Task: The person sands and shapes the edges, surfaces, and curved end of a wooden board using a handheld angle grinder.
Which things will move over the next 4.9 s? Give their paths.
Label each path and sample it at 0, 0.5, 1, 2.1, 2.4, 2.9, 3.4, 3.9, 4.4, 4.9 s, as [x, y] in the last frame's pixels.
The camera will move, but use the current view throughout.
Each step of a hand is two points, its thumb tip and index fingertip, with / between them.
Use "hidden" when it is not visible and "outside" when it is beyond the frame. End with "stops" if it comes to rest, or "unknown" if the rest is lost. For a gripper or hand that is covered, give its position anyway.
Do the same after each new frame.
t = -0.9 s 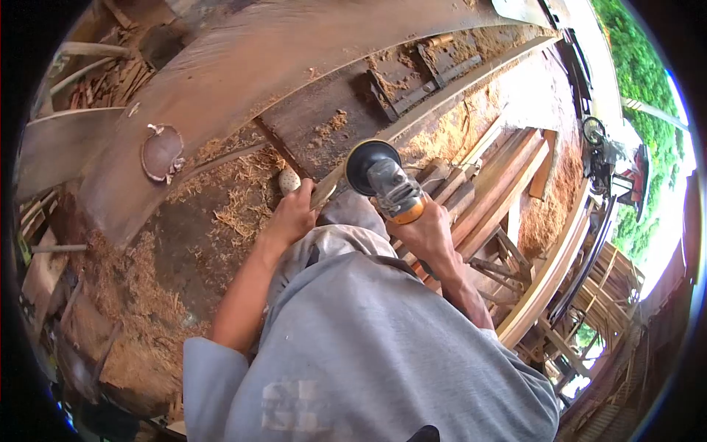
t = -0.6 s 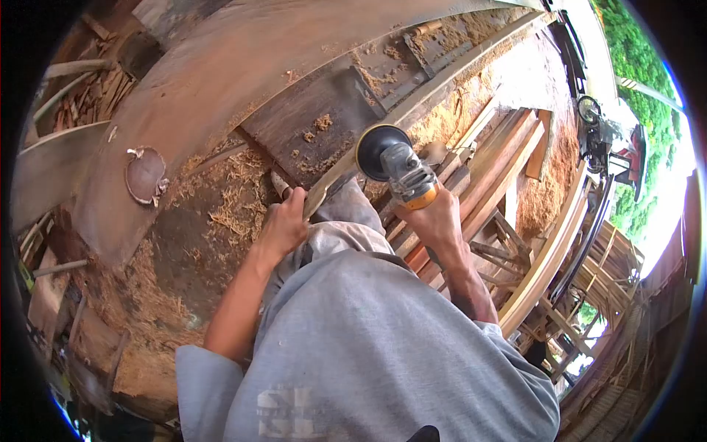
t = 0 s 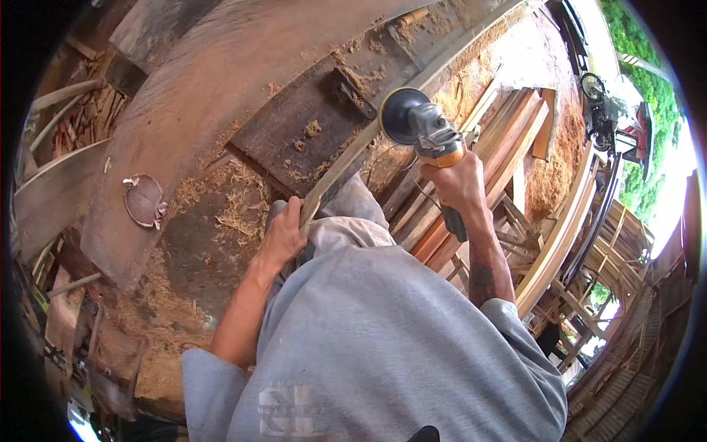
orange and silver angle grinder: [435, 141] [373, 196] [428, 152] [493, 84] [503, 71] [500, 71] [422, 145] [373, 196] [369, 197] [379, 189]
long narrow wooden board: [381, 124] [388, 115] [389, 106] [413, 93] [415, 87] [410, 90] [415, 87] [392, 115] stops
right hand: [426, 167]/[434, 158] [372, 219]/[388, 199] [421, 178]/[433, 160] [490, 103]/[494, 105] [501, 91]/[503, 92] [495, 88]/[497, 89] [419, 172]/[428, 158] [373, 223]/[387, 205] [370, 225]/[384, 204] [380, 216]/[396, 198]

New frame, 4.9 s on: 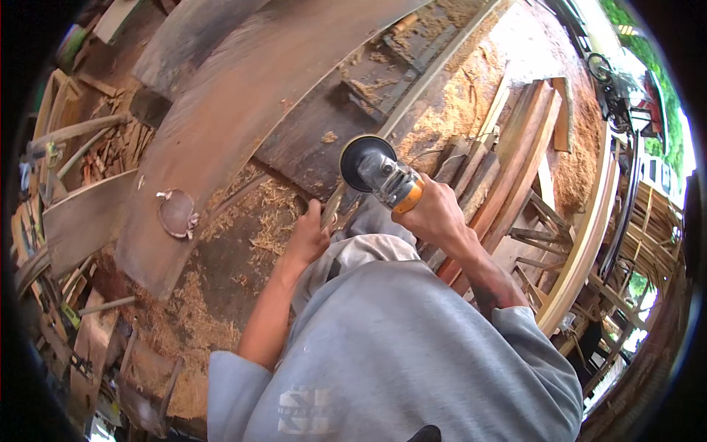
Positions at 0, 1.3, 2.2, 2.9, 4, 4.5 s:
orange and silver angle grinder: [394, 185] [485, 66] [533, 61] [526, 250] [527, 255] [494, 223]
long narrow wooden board: [399, 117] [415, 97] [433, 75] [636, 255] [664, 322] [419, 107]
left hand: [326, 221]/[322, 212] [325, 225]/[323, 210] [330, 226]/[326, 215] [562, 368]/[556, 334] [592, 398]/[588, 357] [337, 218]/[330, 199]
right hand: [398, 209]/[412, 192] [487, 87]/[492, 84] [524, 75]/[523, 73] [515, 254]/[517, 245] [515, 260]/[516, 253] [477, 242]/[482, 232]

